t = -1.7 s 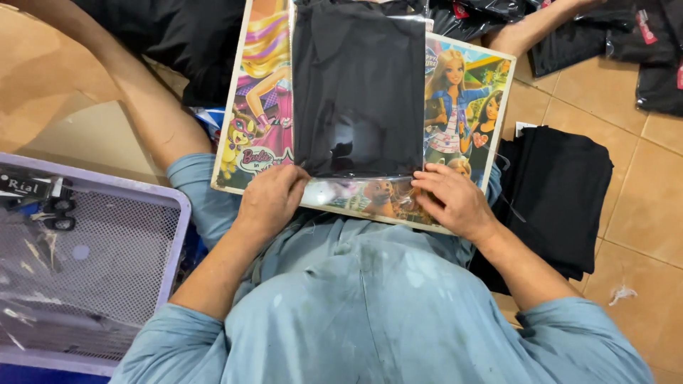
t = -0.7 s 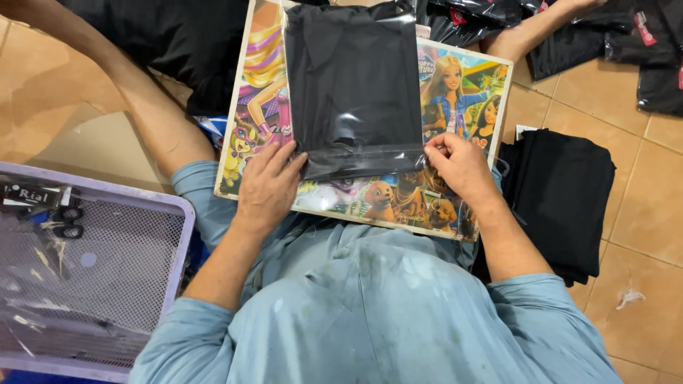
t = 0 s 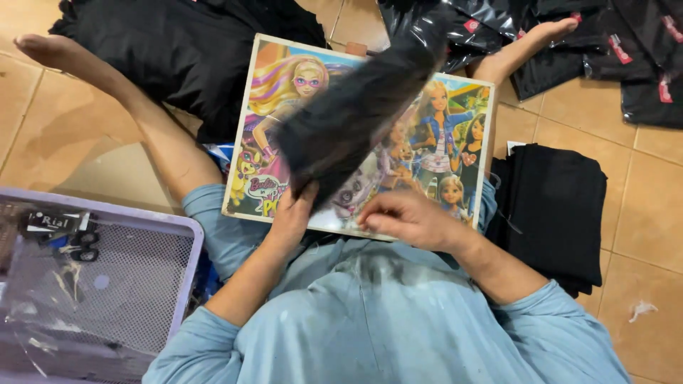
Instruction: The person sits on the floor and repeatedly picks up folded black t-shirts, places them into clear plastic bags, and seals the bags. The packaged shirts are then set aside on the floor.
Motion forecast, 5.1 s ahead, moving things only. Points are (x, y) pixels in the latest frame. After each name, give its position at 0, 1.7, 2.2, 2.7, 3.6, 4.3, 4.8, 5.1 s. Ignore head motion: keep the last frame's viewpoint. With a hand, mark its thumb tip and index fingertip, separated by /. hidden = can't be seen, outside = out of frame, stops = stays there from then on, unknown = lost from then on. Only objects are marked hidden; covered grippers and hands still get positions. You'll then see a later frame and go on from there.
folded black t-shirt: (555, 215) (555, 215) (555, 215) (571, 217) (481, 137) (338, 170) (397, 169) (427, 214)
clear plastic bag: hidden hidden hidden (317, 144) (295, 133) (280, 137) (289, 132) (298, 124)
right hand: (367, 216)/(358, 217) (583, 173)/(586, 165) (596, 223)/(606, 233) (607, 229)/(622, 236) (569, 143)/(583, 105) (373, 167)/(366, 152) (437, 163)/(430, 153) (470, 198)/(458, 186)

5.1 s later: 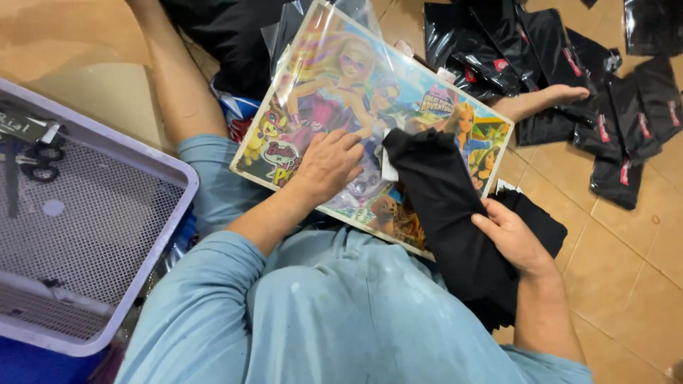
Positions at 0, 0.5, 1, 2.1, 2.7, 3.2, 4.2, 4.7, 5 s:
folded black t-shirt: (448, 219) (427, 224) (414, 212) (403, 188) (396, 152) (390, 152) (387, 162) (383, 158) (379, 158)
clear plastic bag: (331, 96) (331, 87) (331, 92) (383, 93) (383, 92) (393, 82) (383, 84) stops
left hand: (359, 170)/(355, 156) (366, 131)/(360, 126) (384, 149)/(376, 144) (370, 150)/(370, 130) (341, 162)/(344, 165) (336, 148)/(338, 156) (342, 178)/(345, 172) (342, 176)/(340, 172) (348, 178)/(345, 174)
right hand: (472, 216)/(463, 202) (448, 220)/(435, 211) (427, 195)/(417, 187) (419, 187)/(412, 180) (421, 161)/(416, 154) (435, 164)/(429, 159) (348, 123)/(350, 88) (365, 75)/(372, 59) (354, 72)/(355, 70)

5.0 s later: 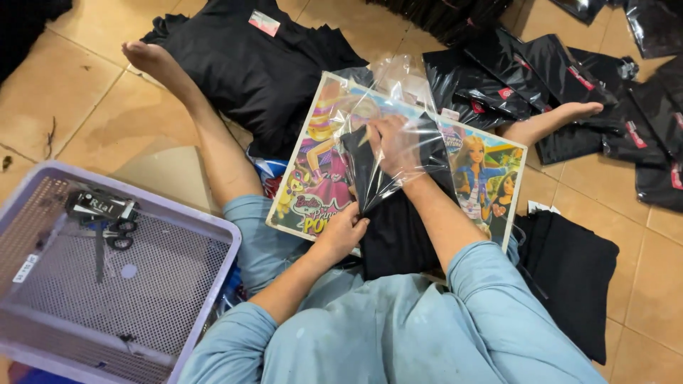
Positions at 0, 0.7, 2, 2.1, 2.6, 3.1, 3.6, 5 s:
folded black t-shirt: (400, 197) (409, 201) (397, 205) (398, 205) (395, 206) (409, 152) (411, 159) (397, 181)
clear plastic bag: (393, 133) (398, 137) (404, 150) (406, 153) (403, 153) (410, 142) (410, 166) (397, 183)
left hand: (372, 220)/(369, 216) (365, 221)/(365, 211) (344, 230)/(346, 229) (346, 229)/(348, 230) (332, 224)/(336, 231) (345, 192)/(349, 195) (361, 232)/(363, 236) (348, 264)/(350, 268)
right hand: (366, 127)/(368, 125) (357, 162)/(366, 124) (445, 231)/(446, 240) (449, 231)/(447, 237) (441, 246)/(443, 244) (462, 204)/(457, 201) (470, 226)/(464, 232) (393, 128)/(410, 102)

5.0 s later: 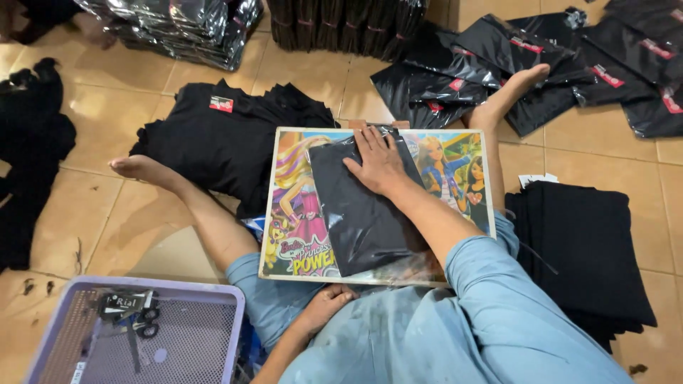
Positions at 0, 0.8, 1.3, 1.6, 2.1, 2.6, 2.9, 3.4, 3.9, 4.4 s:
folded black t-shirt: (368, 203) (377, 207) (362, 163) (355, 142) (355, 143) (356, 144) (354, 145) (353, 145) (351, 145) (366, 150)
clear plastic bag: (368, 205) (377, 209) (363, 167) (358, 146) (358, 146) (359, 147) (357, 148) (356, 148) (353, 148) (368, 154)
left hand: (352, 294)/(356, 297) (344, 304)/(348, 298) (339, 241)/(351, 227) (344, 230)/(359, 216) (345, 231)/(359, 215) (346, 233)/(359, 216) (346, 232)/(360, 217) (345, 233)/(359, 217) (346, 233)/(360, 217) (349, 238)/(353, 226)
right hand: (346, 159)/(356, 129) (377, 197)/(374, 167) (390, 202)/(383, 193) (386, 228)/(383, 225) (381, 245)/(383, 240) (378, 239)/(383, 237) (371, 236)/(375, 231) (376, 233)/(378, 227) (373, 233)/(374, 228) (512, 297)/(520, 298)

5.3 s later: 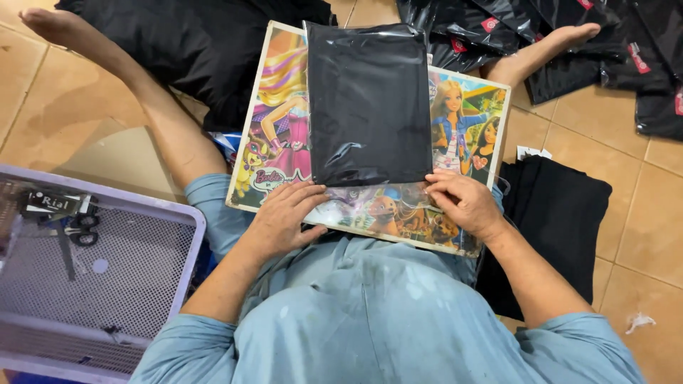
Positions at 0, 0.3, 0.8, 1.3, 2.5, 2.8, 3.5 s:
folded black t-shirt: (369, 106) (369, 104) (369, 100) (374, 100) (365, 156) (370, 160) (452, 86)
clear plastic bag: (369, 110) (369, 107) (369, 100) (374, 100) (365, 156) (370, 160) (452, 86)
left hand: (328, 230)/(329, 197) (320, 189)/(316, 185) (320, 168)/(312, 162) (328, 194)/(321, 163) (312, 224)/(318, 223) (308, 228)/(314, 223) (198, 217)/(199, 203)
right hand: (430, 193)/(427, 190) (433, 174)/(431, 174) (429, 155)/(431, 153) (438, 145)/(437, 146) (420, 169)/(435, 127) (441, 144)/(463, 109) (540, 74)/(551, 63)

